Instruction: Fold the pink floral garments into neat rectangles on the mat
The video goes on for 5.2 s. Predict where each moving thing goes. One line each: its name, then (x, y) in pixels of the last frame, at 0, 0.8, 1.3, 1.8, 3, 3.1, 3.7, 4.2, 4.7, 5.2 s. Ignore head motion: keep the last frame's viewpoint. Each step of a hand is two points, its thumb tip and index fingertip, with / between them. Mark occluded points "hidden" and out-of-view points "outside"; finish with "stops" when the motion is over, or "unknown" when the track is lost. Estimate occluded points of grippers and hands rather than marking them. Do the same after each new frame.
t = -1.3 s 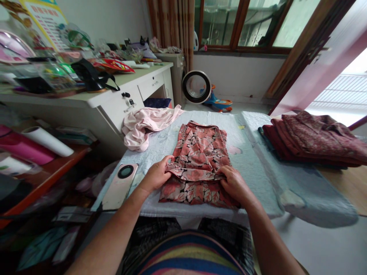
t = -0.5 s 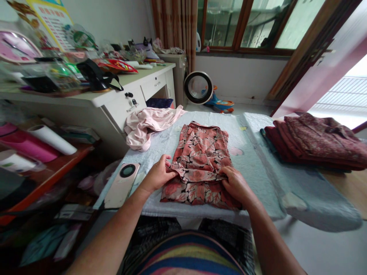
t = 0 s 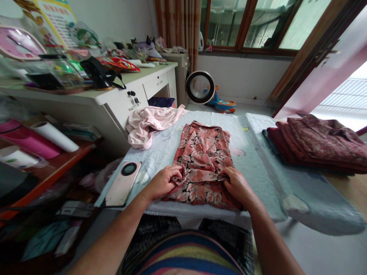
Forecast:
left hand: (177, 182)/(181, 182) (173, 173)/(183, 170) (177, 172)/(183, 170) (178, 166)/(186, 170) (195, 160)/(191, 167) (197, 167)/(195, 168) (198, 182)/(202, 171) (198, 188)/(204, 185) (201, 178)/(206, 182) (194, 176)/(197, 172)
right hand: (227, 181)/(221, 177) (228, 179)/(223, 176) (225, 174)/(218, 172) (224, 172)/(218, 171) (217, 171)/(211, 169) (215, 172)/(210, 170) (211, 182)/(204, 175) (211, 186)/(204, 183) (212, 179)/(204, 176) (214, 174)/(209, 170)

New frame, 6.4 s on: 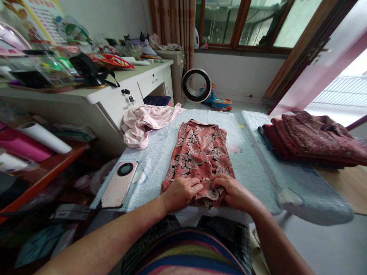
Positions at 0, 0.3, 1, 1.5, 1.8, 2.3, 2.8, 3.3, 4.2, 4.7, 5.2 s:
left hand: (201, 192)/(200, 190) (201, 196)/(200, 195) (192, 194)/(195, 188) (193, 195)/(193, 192) (194, 188)/(196, 185) (191, 174)/(195, 173) (180, 161)/(188, 162) (193, 147)/(190, 151) (192, 149)/(197, 150) (203, 164)/(206, 156) (202, 166)/(203, 156)
right hand: (222, 195)/(213, 193) (224, 197)/(213, 194) (213, 196)/(204, 187) (216, 197)/(209, 193) (219, 190)/(210, 186) (218, 175)/(207, 171) (221, 167)/(215, 165) (217, 150)/(217, 150) (204, 161)/(199, 158) (209, 160)/(204, 153) (204, 165)/(201, 157)

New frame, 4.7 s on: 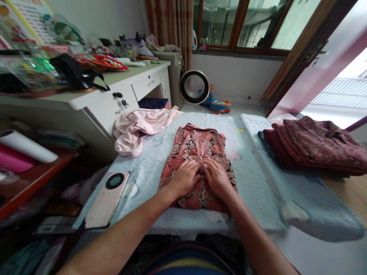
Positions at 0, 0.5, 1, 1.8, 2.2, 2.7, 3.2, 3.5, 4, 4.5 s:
left hand: (200, 175)/(204, 165) (200, 176)/(201, 165) (199, 175)/(201, 165) (199, 176)/(201, 164) (202, 177)/(202, 163) (202, 177)/(202, 164) (201, 177)/(201, 163) (199, 175)/(199, 164) (193, 175)/(198, 164) (189, 170)/(189, 158)
right hand: (207, 170)/(201, 162) (202, 175)/(199, 166) (196, 197)/(201, 197) (205, 199)/(202, 202) (209, 184)/(209, 171) (213, 173)/(215, 162) (213, 173)/(215, 162) (214, 173)/(215, 162) (200, 171)/(196, 161) (199, 172)/(196, 162)

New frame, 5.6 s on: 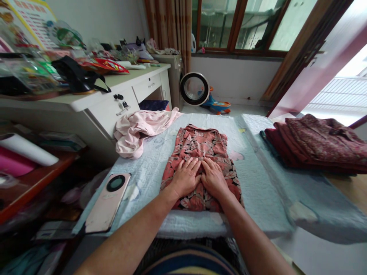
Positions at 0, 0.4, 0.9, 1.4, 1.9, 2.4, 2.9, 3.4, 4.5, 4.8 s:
right hand: (204, 173)/(200, 162) (206, 171)/(205, 167) (208, 164)/(206, 162) (207, 163)/(203, 159) (203, 166)/(199, 155) (208, 164)/(205, 162) stops

